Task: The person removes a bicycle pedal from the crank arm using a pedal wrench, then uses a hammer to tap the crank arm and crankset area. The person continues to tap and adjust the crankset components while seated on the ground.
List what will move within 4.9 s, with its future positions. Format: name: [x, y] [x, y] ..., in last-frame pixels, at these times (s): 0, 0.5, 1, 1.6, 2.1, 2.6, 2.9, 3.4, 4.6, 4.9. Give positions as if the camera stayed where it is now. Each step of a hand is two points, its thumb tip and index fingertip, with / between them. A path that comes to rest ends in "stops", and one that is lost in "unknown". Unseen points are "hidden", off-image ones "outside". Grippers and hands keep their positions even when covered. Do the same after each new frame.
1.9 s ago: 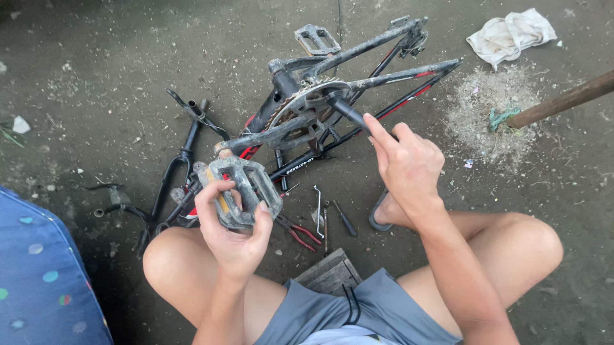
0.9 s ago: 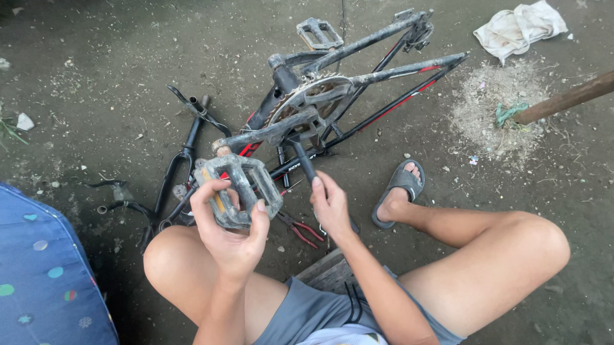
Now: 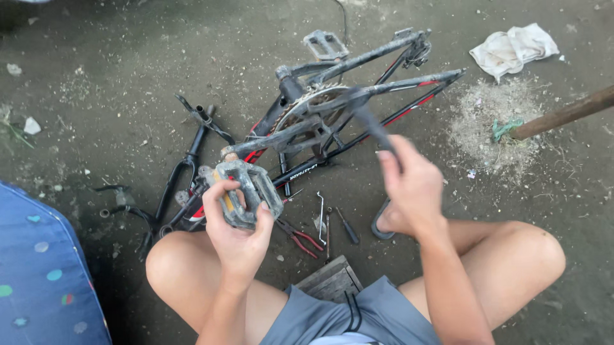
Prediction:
black and red bicycle frame with crankset and pedals: [303, 113] [298, 126] [307, 143] [332, 144] [341, 154] [342, 155] [344, 158] [344, 157] [340, 156] [341, 153]
black long-handled brush tool: [374, 127] [382, 131] [365, 136] [377, 137] [363, 138] [344, 136] [388, 104] [381, 109] [438, 105] [421, 124]
left hand: [264, 204]/[236, 185] [280, 242]/[265, 230] [311, 279]/[291, 246] [298, 179]/[293, 142] [304, 189]/[304, 156] [304, 191]/[306, 155] [303, 190]/[307, 155] [303, 190]/[307, 157] [297, 189]/[304, 152] [299, 188]/[305, 152]
right hand: [381, 149]/[386, 135] [386, 157]/[398, 128] [369, 154]/[375, 137] [384, 155]/[393, 134] [381, 129]/[381, 117] [346, 135]/[357, 118] [389, 110]/[413, 84] [381, 120]/[400, 89] [437, 120]/[451, 88] [426, 132]/[438, 106]

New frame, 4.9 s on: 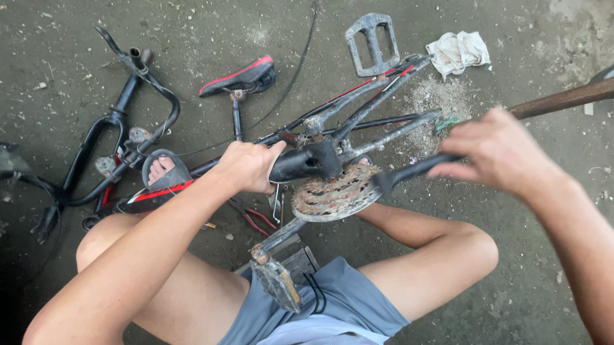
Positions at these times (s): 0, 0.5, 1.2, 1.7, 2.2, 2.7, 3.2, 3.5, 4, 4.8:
black long-handled brush tool: [427, 166] [384, 185] [369, 191] [415, 181] [446, 130] [383, 174] [405, 132] [367, 172] [395, 153] [395, 165]
right hand: [431, 177]/[446, 153] [388, 197]/[408, 170] [386, 200]/[405, 175] [430, 195]/[442, 168] [449, 142]/[470, 131] [398, 176]/[401, 154] [415, 147]/[435, 132] [382, 176]/[374, 156] [421, 150]/[383, 141] [407, 173]/[392, 155]

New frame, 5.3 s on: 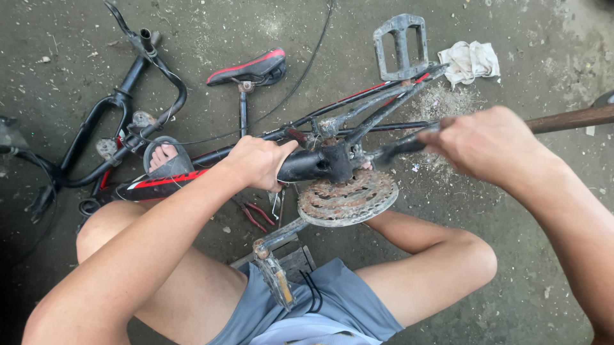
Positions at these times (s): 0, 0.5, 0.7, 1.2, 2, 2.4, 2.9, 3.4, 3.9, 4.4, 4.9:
black and red bicycle frame with crankset and pedals: [332, 164] [332, 162] [331, 161] [332, 161] [332, 157] [328, 157] [323, 161] [321, 162] [323, 160] [320, 156] [311, 152]
black long-handled brush tool: [418, 143] [382, 176] [385, 168] [374, 162] [380, 174] [398, 164] [442, 154] [413, 154] [394, 142] [380, 127] [398, 102]
left hand: [276, 190]/[293, 148] [277, 188]/[293, 150] [276, 189]/[293, 149] [276, 190]/[293, 150] [276, 186]/[291, 144] [273, 186]/[287, 145] [267, 187]/[282, 146] [265, 185]/[281, 147] [266, 185]/[283, 145] [265, 182]/[281, 141] [262, 179]/[277, 138]
right hand: [435, 151]/[432, 142] [401, 183]/[385, 162] [409, 174]/[397, 155] [392, 167]/[396, 154] [412, 173]/[382, 155] [420, 172]/[402, 149] [453, 162]/[453, 143] [428, 161]/[435, 147] [408, 151]/[407, 133] [405, 132]/[408, 115] [398, 110]/[408, 96]

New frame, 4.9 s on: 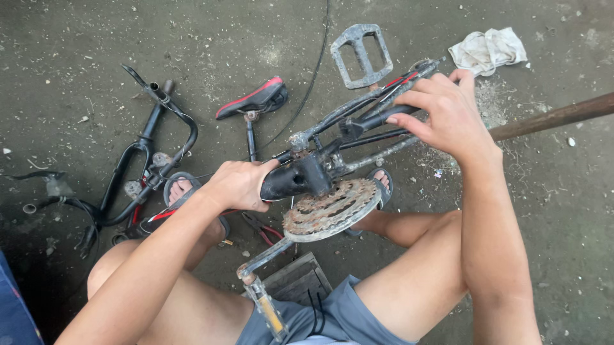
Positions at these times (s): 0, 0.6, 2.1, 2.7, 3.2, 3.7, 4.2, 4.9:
black and red bicycle frame with crankset and pedals: [310, 175] [302, 170] [305, 165] [306, 163] [308, 162] [310, 161] [315, 158] [319, 159]
black long-handled brush tool: [382, 117] [380, 118] [364, 114] [367, 99] [349, 117] [352, 123] [414, 86] [412, 108]
left hand: [264, 209]/[275, 167] [260, 206]/[271, 162] [259, 202]/[265, 159] [261, 203]/[266, 163] stops
right hand: [382, 125]/[392, 109] [377, 129]/[390, 111] [366, 115]/[381, 100] [366, 108]/[378, 95] [372, 121]/[376, 104] [366, 135]/[368, 112] [415, 96]/[428, 85] [392, 149]/[408, 113]

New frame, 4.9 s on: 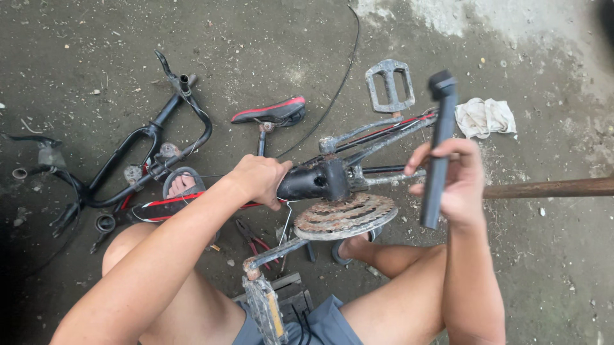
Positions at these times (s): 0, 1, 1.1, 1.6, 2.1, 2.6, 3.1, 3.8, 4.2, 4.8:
black long-handled brush tool: [439, 149] [408, 161] [411, 172] [413, 162] [390, 190] [407, 165] [407, 182] [403, 176] [411, 157] [418, 153]
right hand: [414, 182]/[433, 153] [395, 149]/[386, 146] [395, 152]/[383, 151] [398, 156]/[395, 145] [367, 193]/[364, 178] [379, 166]/[383, 155] [399, 186]/[398, 174] [400, 180]/[398, 168] [408, 154]/[408, 146] [410, 147]/[411, 143]

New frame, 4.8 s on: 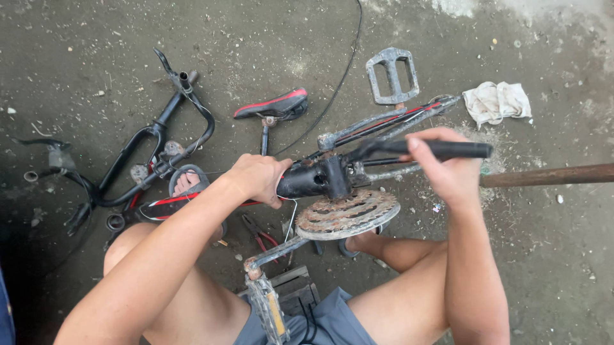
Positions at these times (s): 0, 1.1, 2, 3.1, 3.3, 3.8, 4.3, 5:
black and red bicycle frame with crankset and pedals: [331, 177] [329, 177] [333, 178] [328, 178] [325, 177] [326, 177] [321, 177] [309, 151]
black long-handled brush tool: [424, 149] [439, 177] [403, 172] [418, 145] [423, 148] [427, 151] [465, 164] [466, 171]
left hand: [274, 208]/[284, 171] [271, 208]/[281, 170] [274, 208]/[279, 168] [270, 207]/[274, 170] [268, 206]/[273, 170] [267, 205]/[273, 166] [262, 204]/[270, 166] [261, 186]/[266, 147]
right hand: [416, 144]/[417, 139] [447, 174]/[428, 164] [403, 172]/[408, 163] [414, 144]/[411, 143] [429, 137]/[418, 138] [431, 137]/[433, 144] [475, 136]/[462, 151] [499, 177]/[475, 166]

